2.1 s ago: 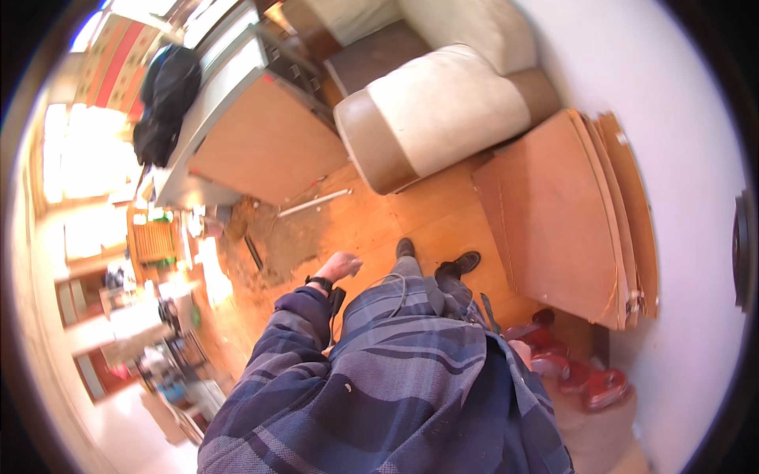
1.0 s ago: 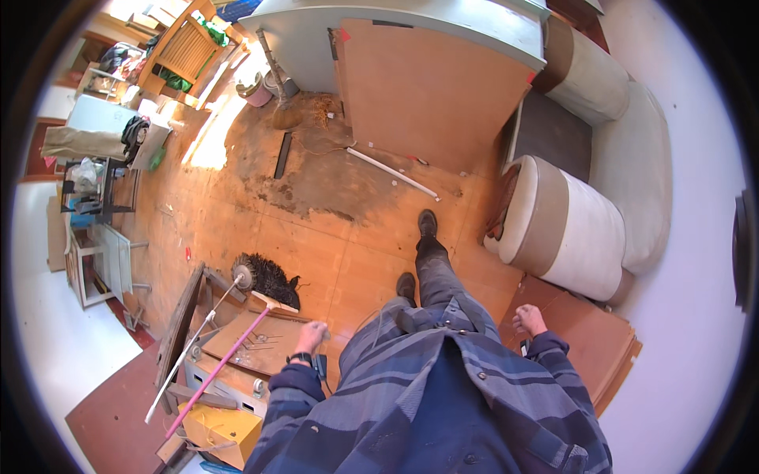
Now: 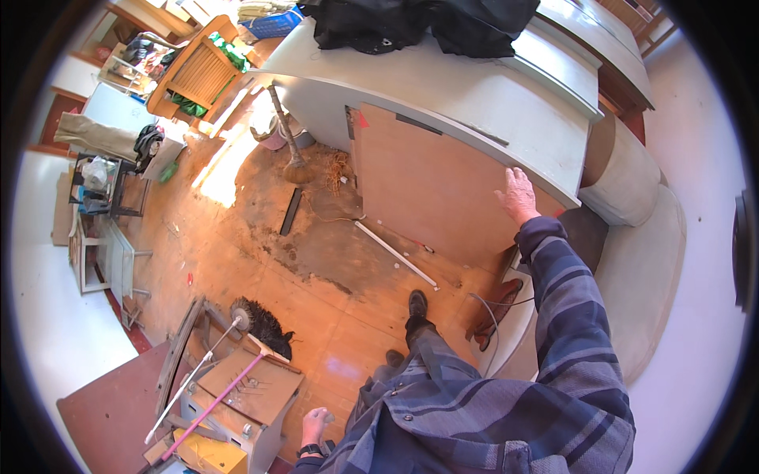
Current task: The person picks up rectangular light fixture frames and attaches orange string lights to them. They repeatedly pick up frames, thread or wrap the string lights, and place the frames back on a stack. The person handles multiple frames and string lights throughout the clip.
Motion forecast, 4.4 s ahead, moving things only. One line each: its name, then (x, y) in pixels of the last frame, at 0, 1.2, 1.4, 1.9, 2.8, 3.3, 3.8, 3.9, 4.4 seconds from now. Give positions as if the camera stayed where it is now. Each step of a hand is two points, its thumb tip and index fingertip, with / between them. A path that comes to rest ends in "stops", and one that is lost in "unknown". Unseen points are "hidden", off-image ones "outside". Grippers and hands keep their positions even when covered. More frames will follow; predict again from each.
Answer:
rectangular glass-fronted frame with brown backing: (436, 196) (418, 220) (410, 242) (397, 274) (387, 308) (410, 322) (419, 320) (418, 323) (420, 327)
left hand: (326, 410)/(327, 410) (317, 327)/(316, 326) (324, 261)/(329, 267) (327, 241)/(336, 251) (329, 284)/(333, 290) (361, 298)/(362, 303) (379, 290)/(380, 297) (383, 294)/(382, 304) (308, 266)/(308, 269)
right hand: (498, 193)/(509, 170) (477, 246)/(481, 223) (472, 271)/(472, 258) (450, 318)/(451, 316) (420, 382)/(422, 381) (444, 395)/(443, 396) (458, 380)/(459, 377) (440, 372)/(443, 364) (425, 349)/(425, 339)

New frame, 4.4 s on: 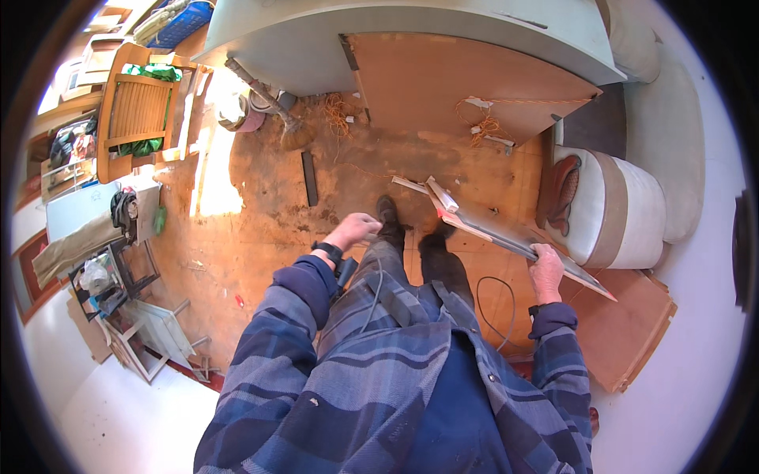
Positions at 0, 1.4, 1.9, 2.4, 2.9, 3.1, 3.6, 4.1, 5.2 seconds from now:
rectangular glass-fronted frame with brown backing: (504, 235) (498, 254) (495, 260) (496, 243) (505, 257) (508, 257) (524, 265) (547, 269) (547, 269)
orange-yellow cord bundle with white plug: (337, 114) (337, 114) (350, 130) (366, 182) (355, 103) (392, 111) (495, 206) (499, 192) (541, 200)
left hand: (380, 226)/(379, 229) (345, 170)/(341, 165) (335, 165)/(333, 170) (372, 170)/(374, 169) (380, 147)/(382, 142) (415, 137)/(417, 130) (492, 219)/(493, 214) (509, 205)/(514, 197) (470, 178)/(471, 172)
right hand: (536, 258)/(533, 248) (547, 292)/(550, 285) (542, 297)/(546, 289) (529, 284)/(531, 270) (505, 289)/(507, 284) (504, 287)/(506, 285) (500, 275)/(500, 272) (518, 276)/(513, 265) (559, 215)/(558, 202)

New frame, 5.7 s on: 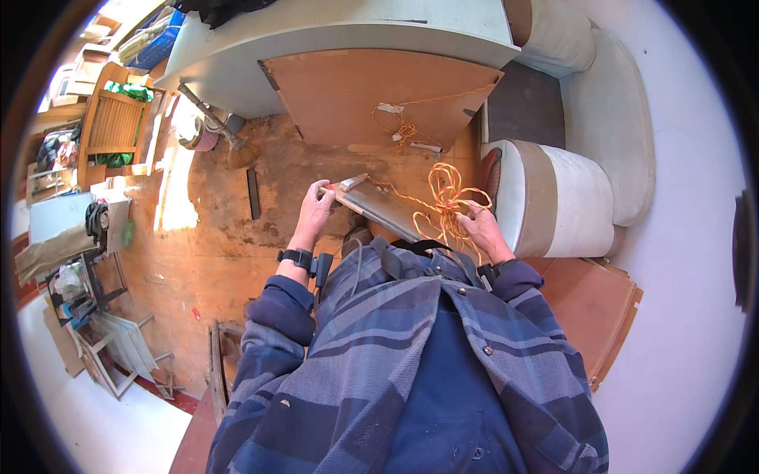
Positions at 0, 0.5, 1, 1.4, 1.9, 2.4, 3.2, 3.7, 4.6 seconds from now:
rectangular glass-fronted frame with brown backing: (401, 217) (397, 221) (393, 253) (393, 253) (393, 253) (393, 253) (418, 228) (420, 227) (445, 236)
orange-yellow cord bundle with white plug: (448, 206) (426, 184) (411, 179) (399, 179) (394, 179) (345, 167) (345, 226) (341, 214) (345, 225)
left hand: (333, 192)/(329, 182) (328, 189)/(323, 178) (405, 186)/(411, 180) (395, 183)/(395, 181) (392, 185)/(398, 181) (350, 147)/(354, 148) (322, 239)/(328, 214) (319, 222)/(323, 197) (330, 178)/(336, 196)
right hand: (459, 217)/(460, 201) (440, 190)/(435, 179) (428, 188)/(417, 176) (427, 193)/(419, 187) (412, 205)/(413, 190) (419, 218)/(416, 203) (530, 306)/(533, 310) (518, 299)/(513, 301) (510, 294)/(511, 302)

